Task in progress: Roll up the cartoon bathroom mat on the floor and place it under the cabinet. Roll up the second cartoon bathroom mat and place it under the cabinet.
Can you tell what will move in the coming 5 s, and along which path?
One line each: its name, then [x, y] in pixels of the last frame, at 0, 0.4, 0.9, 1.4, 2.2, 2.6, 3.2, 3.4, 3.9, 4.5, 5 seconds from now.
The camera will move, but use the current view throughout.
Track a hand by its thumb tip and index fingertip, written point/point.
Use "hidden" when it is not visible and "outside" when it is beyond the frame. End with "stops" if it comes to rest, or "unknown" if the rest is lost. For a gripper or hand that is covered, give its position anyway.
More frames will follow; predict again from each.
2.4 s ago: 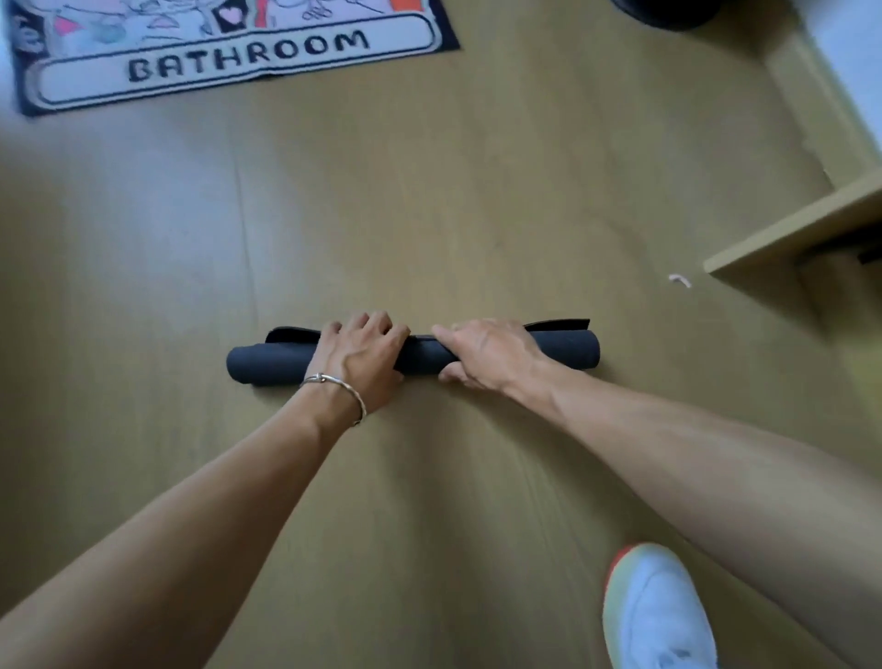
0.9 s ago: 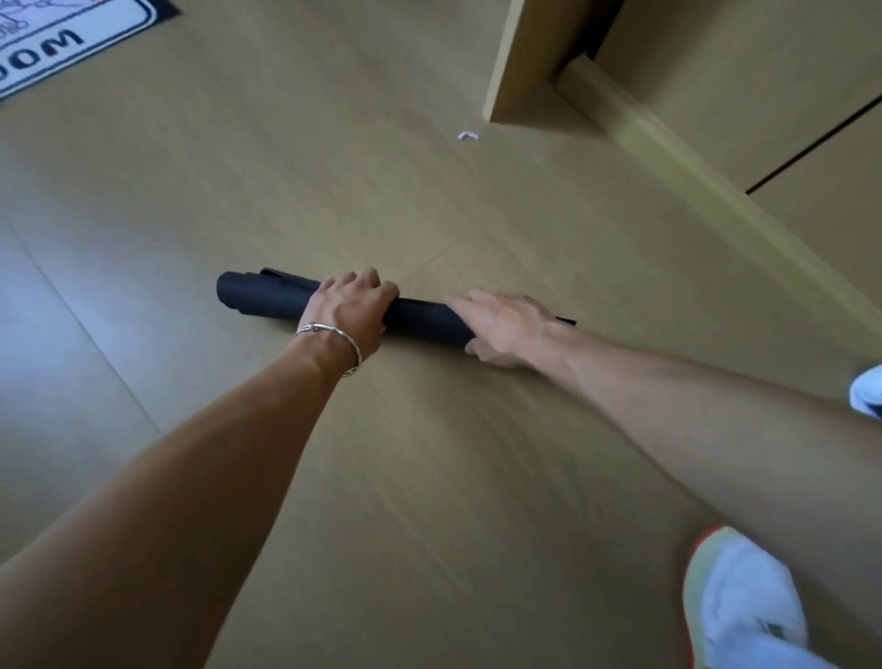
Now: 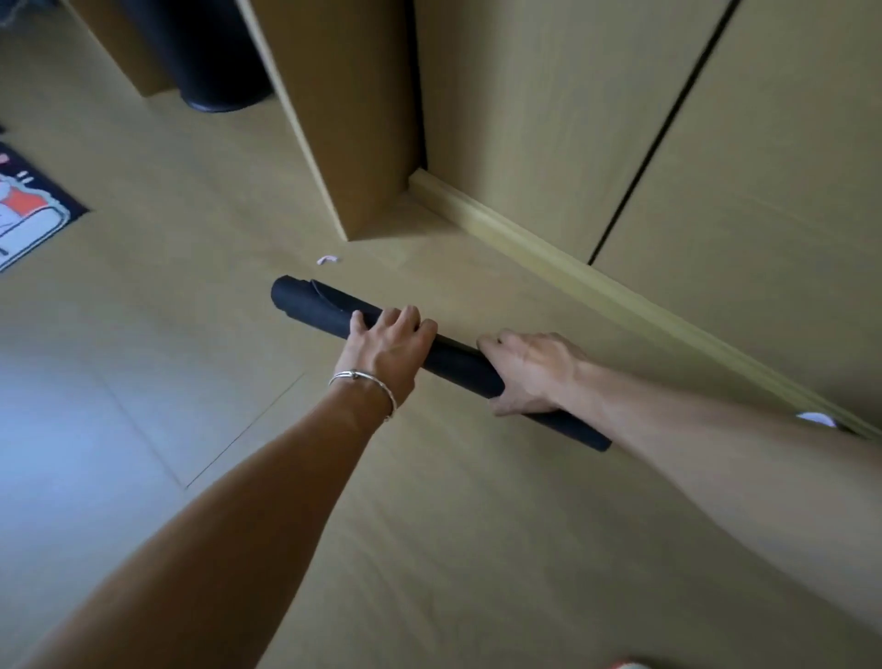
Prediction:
cartoon bathroom mat with dark backing: [444, 359] [527, 336] [560, 346] [518, 383] [504, 355] [606, 345] [615, 352] [611, 329] stops
left hand: [401, 351]/[427, 325] [527, 320]/[557, 281] [561, 366]/[592, 312] [566, 372]/[574, 336] [514, 341]/[528, 339] [564, 372]/[558, 361] [509, 399]/[501, 353] [452, 418]/[430, 343] [365, 469]/[320, 395] [346, 470]/[317, 395] [234, 383]/[247, 369]
right hand: [489, 399]/[491, 356] [607, 353]/[606, 327] [639, 363]/[638, 329] [621, 381]/[598, 347] [518, 353]/[524, 312] [624, 347]/[612, 307] [580, 350]/[571, 305] [484, 361]/[476, 338] [342, 416]/[305, 346] [317, 379]/[305, 357] [294, 347]/[299, 339]

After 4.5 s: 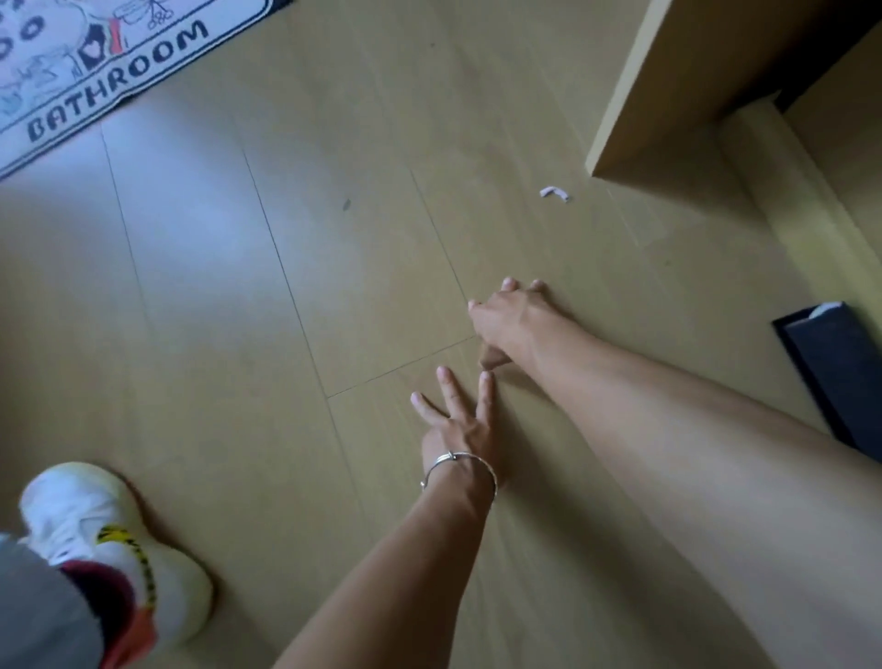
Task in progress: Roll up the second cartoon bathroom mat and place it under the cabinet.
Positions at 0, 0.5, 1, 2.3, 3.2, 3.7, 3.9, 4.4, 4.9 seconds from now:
cartoon bathroom mat with dark backing: [96, 58] [96, 58] [96, 58] [58, 4] [56, 17] [80, 42] [65, 58] [17, 54] [21, 50]
left hand: [483, 461]/[483, 366] [412, 332]/[424, 308] [289, 45]/[315, 34] [109, 188]/[133, 127] [90, 184]/[67, 163] [114, 173]/[120, 194] [128, 174]/[137, 194] [126, 132]/[134, 126] [73, 232]/[77, 232]
right hand: [491, 351]/[482, 307] [488, 314]/[489, 293] [317, 22]/[341, 0] [110, 92]/[113, 85] [155, 96]/[165, 110] [183, 105]/[204, 91] [177, 87]/[185, 72] [161, 116]/[167, 99] [154, 225]/[158, 199]

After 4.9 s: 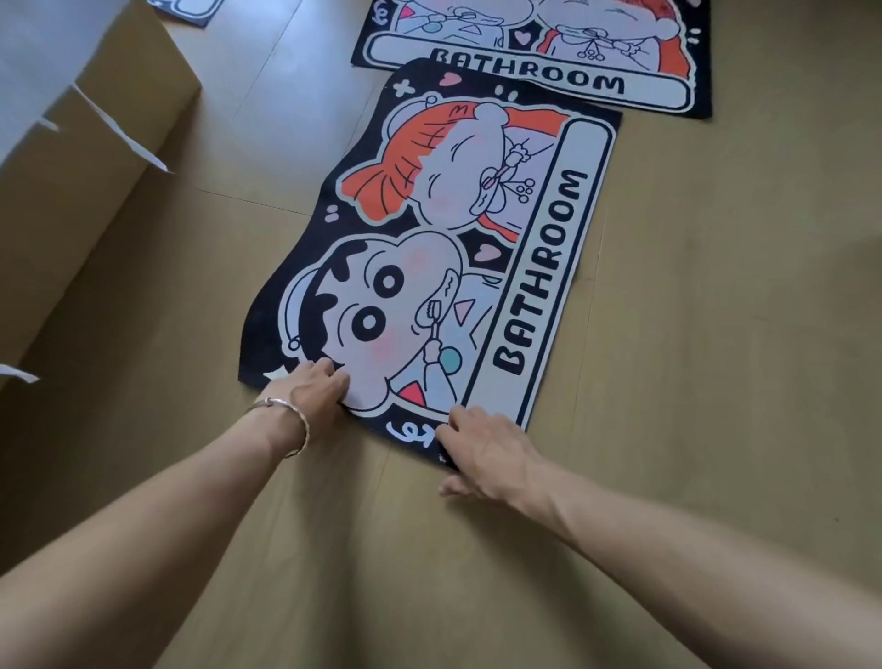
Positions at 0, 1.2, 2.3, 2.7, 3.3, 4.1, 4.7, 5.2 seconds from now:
cartoon bathroom mat with dark backing: [448, 241] [472, 278] [473, 278] [469, 281] [464, 291] [465, 286] [462, 281] [451, 311]
left hand: [338, 395]/[339, 390] [449, 448]/[478, 429] [453, 420]/[449, 421] [427, 457]/[436, 433] [442, 428]/[439, 424] [429, 420]/[446, 401] [419, 439]/[435, 414] [429, 453]/[446, 436]
right hand: [433, 481]/[447, 438] [567, 483]/[552, 466] [550, 440]/[530, 427] [536, 456]/[552, 449] [543, 450]/[542, 437] [550, 454]/[517, 421] [526, 421]/[506, 393] [514, 441]/[506, 434]

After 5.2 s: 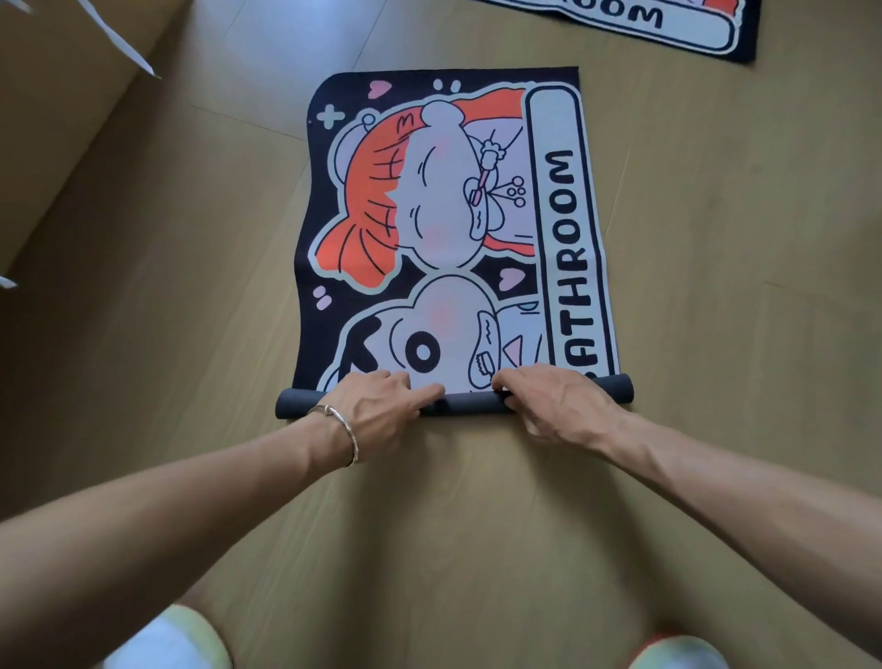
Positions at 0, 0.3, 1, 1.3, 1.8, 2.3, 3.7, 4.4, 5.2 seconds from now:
cartoon bathroom mat with dark backing: [452, 251] [450, 252] [450, 242] [449, 241] [451, 237] [451, 233] [447, 270] [447, 297] [445, 286]
left hand: [419, 395]/[438, 380] [402, 396]/[432, 375] [413, 374]/[425, 356] [404, 381]/[419, 363] [400, 358]/[413, 348] [389, 386]/[403, 366] [408, 394]/[412, 381] [405, 409]/[422, 393] [422, 381]/[427, 366]
right hand: [506, 389]/[499, 383] [504, 416]/[509, 394] [500, 387]/[511, 377] [492, 378]/[497, 358] [504, 378]/[512, 358] [535, 378]/[516, 355] [522, 382]/[499, 373] [522, 442]/[495, 420] [511, 410]/[484, 386]

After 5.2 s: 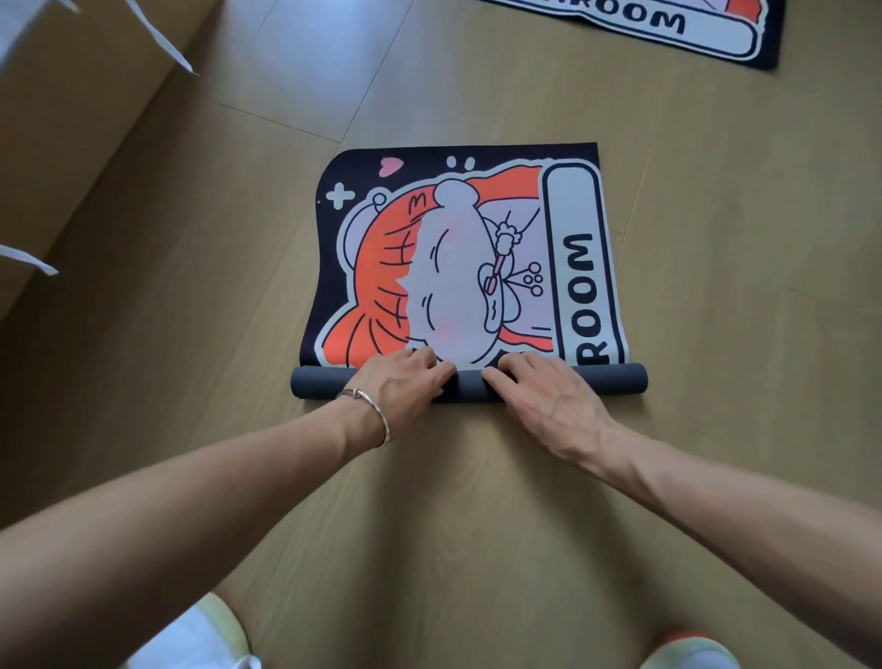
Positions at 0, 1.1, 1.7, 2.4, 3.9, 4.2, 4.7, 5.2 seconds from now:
cartoon bathroom mat with dark backing: [466, 283] [469, 257] [468, 248] [457, 349] [453, 308] [450, 294] [450, 286] [451, 353]
left hand: [441, 376]/[446, 361] [415, 361]/[434, 342] [430, 313]/[445, 300] [424, 430]/[443, 405] [429, 354]/[436, 333] [424, 323]/[434, 301] [427, 306]/[432, 287] [427, 373]/[441, 351]
right hand: [528, 407]/[502, 382] [501, 374]/[480, 301] [508, 317]/[474, 286] [508, 438]/[471, 396] [520, 366]/[500, 330] [534, 376]/[504, 312] [505, 336]/[483, 287] [486, 380]/[476, 344]

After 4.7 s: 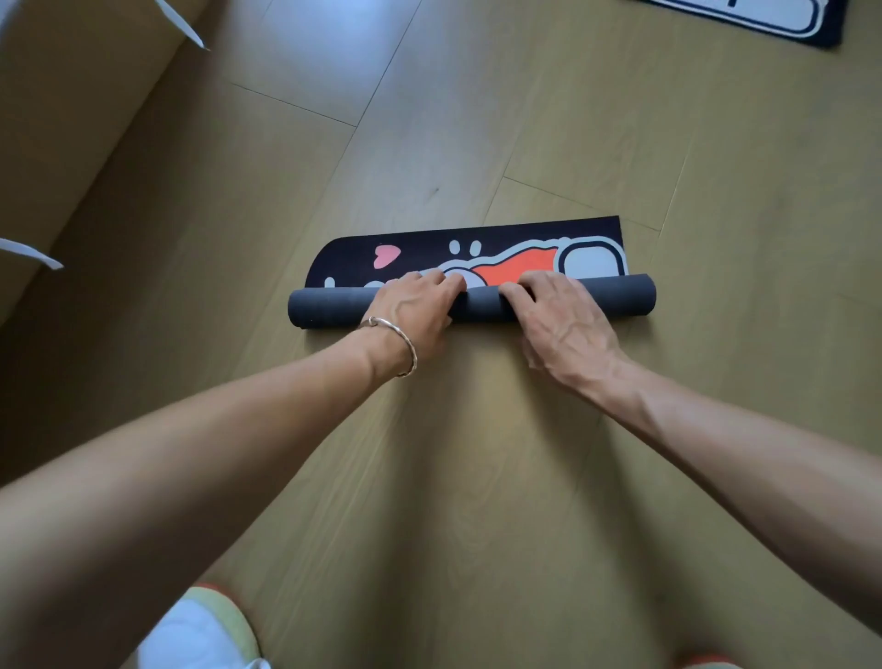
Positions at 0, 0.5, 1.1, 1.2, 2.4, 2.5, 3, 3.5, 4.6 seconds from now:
cartoon bathroom mat with dark backing: [471, 286] [470, 357] [471, 393] [471, 384] [476, 343] [474, 327] [610, 304] [689, 314] outside
left hand: [447, 306]/[452, 285] [445, 378]/[460, 354] [444, 376]/[454, 356] [448, 365]/[448, 350] [461, 353]/[464, 312] [460, 334]/[465, 293] [642, 287]/[601, 279] [682, 221]/[679, 259] outside
right hand: [528, 340]/[506, 287] [507, 387]/[497, 348] [511, 419]/[490, 378] [505, 402]/[484, 352] [509, 356]/[521, 320] [512, 339]/[524, 303] [637, 275]/[643, 276] [655, 290]/[682, 307] outside

